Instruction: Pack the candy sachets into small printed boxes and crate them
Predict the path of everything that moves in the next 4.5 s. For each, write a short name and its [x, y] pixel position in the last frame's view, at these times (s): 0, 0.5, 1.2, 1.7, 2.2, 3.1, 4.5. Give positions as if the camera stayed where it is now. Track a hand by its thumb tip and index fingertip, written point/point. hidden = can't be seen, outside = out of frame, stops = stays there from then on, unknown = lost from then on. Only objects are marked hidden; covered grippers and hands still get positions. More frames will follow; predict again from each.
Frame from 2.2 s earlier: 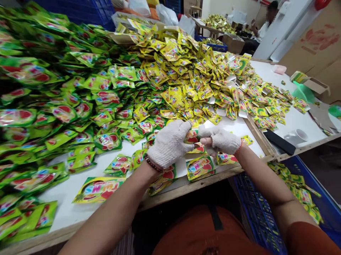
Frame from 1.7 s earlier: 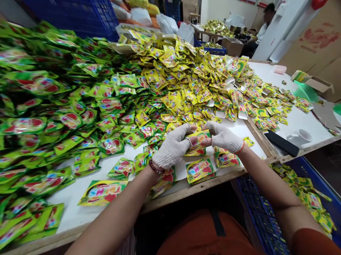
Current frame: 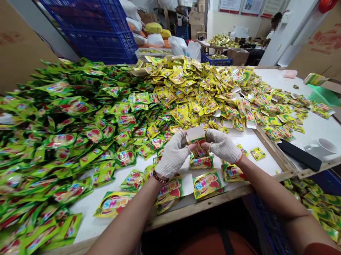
small yellow-green printed box: [198, 143] [201, 151] [201, 151] [202, 149] [202, 151] [207, 154] hidden
left hand: [202, 145]/[194, 135] [199, 145]/[195, 142] [209, 161]/[205, 156] [210, 160]/[205, 158] [211, 162]/[206, 158] [217, 167]/[213, 164] [213, 159]/[204, 151]
right hand: [200, 145]/[199, 138] [201, 151]/[200, 148] [205, 147]/[197, 139] [205, 142]/[200, 138] [208, 145]/[198, 138] [212, 156]/[206, 145] [216, 157]/[212, 154]

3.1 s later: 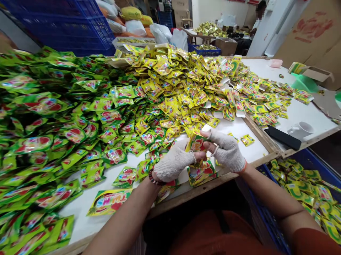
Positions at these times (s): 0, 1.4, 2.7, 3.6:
small yellow-green printed box: hidden [200, 151] [201, 153] outside
left hand: [208, 153]/[205, 152] [204, 147]/[195, 141] [210, 168]/[206, 162] [220, 153]/[216, 148]
right hand: [202, 144]/[196, 134] [206, 144]/[203, 143] [203, 143]/[198, 138] [296, 133]/[273, 121]

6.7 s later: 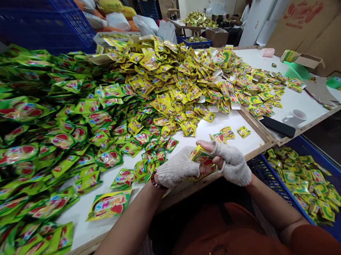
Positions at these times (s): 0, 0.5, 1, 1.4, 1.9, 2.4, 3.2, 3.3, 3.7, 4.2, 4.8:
small yellow-green printed box: [202, 155] [202, 151] [202, 150] [202, 149] [212, 155] outside hidden hidden hidden hidden hidden
small yellow-green printed box: [217, 137] [217, 137] [217, 137] [217, 137] [217, 137] [217, 137] [236, 142] [236, 143] [234, 149] [236, 154] [234, 155]
left hand: [214, 170]/[217, 161] [213, 163]/[213, 154] [214, 163]/[214, 152] [215, 160]/[216, 150] [214, 147]/[209, 139] [216, 142]/[212, 137] [225, 143]/[222, 132] [227, 145]/[224, 136] [223, 145]/[222, 145] [225, 145]/[225, 150] [220, 156]/[226, 157]
right hand: [212, 157]/[198, 144] [210, 150]/[205, 142] [210, 146]/[206, 143] [211, 154]/[205, 143] [216, 142]/[212, 139] [276, 128]/[258, 127] [231, 146]/[232, 130] [232, 148]/[230, 135] [231, 144]/[227, 135] [231, 145]/[228, 146] [233, 152]/[227, 152]

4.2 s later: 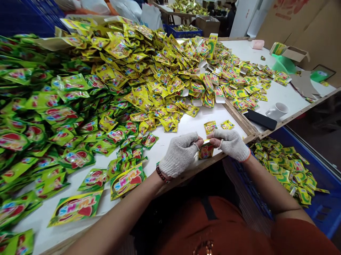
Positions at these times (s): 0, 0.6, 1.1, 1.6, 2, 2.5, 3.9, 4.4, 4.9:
small yellow-green printed box: [206, 149] [206, 152] [209, 151] [209, 153] [206, 153] [219, 141] hidden hidden hidden
small yellow-green printed box: [173, 167] [173, 167] [173, 167] [173, 167] [173, 167] [178, 157] [203, 151] [203, 153] [204, 150]
left hand: [202, 141]/[203, 146] [197, 152]/[205, 152] [204, 150]/[204, 153] [202, 159]/[206, 156] [196, 156]/[200, 150] [185, 155]/[181, 144] [196, 148]/[200, 144] [198, 148]/[202, 148] [196, 153]/[198, 146]
right hand: [209, 140]/[207, 142] [212, 148]/[206, 147] [210, 149]/[208, 144] [213, 155]/[207, 149] [210, 151]/[206, 145] [231, 140]/[235, 130] [208, 144]/[205, 141] [206, 144]/[204, 145] [214, 143]/[212, 140]

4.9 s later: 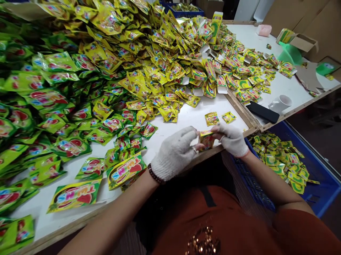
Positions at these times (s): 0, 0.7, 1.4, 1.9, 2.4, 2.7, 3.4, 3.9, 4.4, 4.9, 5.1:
small yellow-green printed box: hidden [191, 138] [197, 147] [195, 146] [196, 149] [209, 138] hidden hidden hidden hidden hidden
small yellow-green printed box: [133, 181] [133, 181] [133, 181] [133, 181] [133, 181] [148, 170] [178, 147] [178, 151] [179, 155] [184, 158] [186, 148]
small yellow-green printed box: [126, 171] [126, 171] [126, 171] [126, 171] [126, 171] [126, 171] [126, 171] [126, 171] [126, 171] [126, 171] [133, 169]
left hand: [197, 143]/[200, 136] [189, 140]/[184, 135] [188, 153]/[188, 143] [189, 145]/[189, 143] [188, 154]/[191, 153] [167, 154]/[171, 142] [175, 149]/[163, 141] [172, 149]/[167, 137] [173, 150]/[175, 151] [175, 165]/[181, 160] [157, 158]/[160, 147]
right hand: [216, 134]/[214, 130] [201, 139]/[207, 132] [203, 146]/[201, 136] [198, 143]/[195, 139] [208, 150]/[195, 148] [228, 130]/[224, 127] [184, 145]/[187, 138] [183, 142]/[179, 134] [180, 148]/[179, 148] [191, 159]/[180, 160] [201, 140]/[199, 138]

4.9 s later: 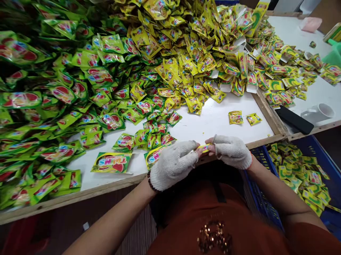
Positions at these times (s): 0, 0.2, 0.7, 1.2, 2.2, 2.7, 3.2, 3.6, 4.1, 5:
small yellow-green printed box: [204, 151] [211, 142] hidden hidden hidden hidden hidden hidden hidden hidden
small yellow-green printed box: [156, 155] [162, 154] [172, 152] [193, 145] [192, 151] [215, 142] hidden hidden hidden hidden
small yellow-green printed box: [112, 162] [112, 162] [112, 162] [112, 162] [112, 162] [112, 162] [115, 162] [193, 145] [195, 146] [195, 148]
left hand: [196, 155]/[202, 152] [183, 146]/[187, 136] [174, 152]/[170, 152] [190, 146]/[189, 139] [188, 150]/[192, 148] [155, 148]/[162, 142] [118, 156]/[124, 155] [189, 146]/[182, 137] [191, 143]/[184, 128] [193, 143]/[192, 144]
right hand: [212, 153]/[202, 152] [227, 137]/[225, 134] [219, 141]/[217, 141] [202, 141]/[200, 135] [201, 144]/[195, 146] [225, 145]/[219, 139] [232, 134]/[222, 139] [201, 144]/[202, 139] [201, 143]/[199, 135] [200, 141]/[195, 141]

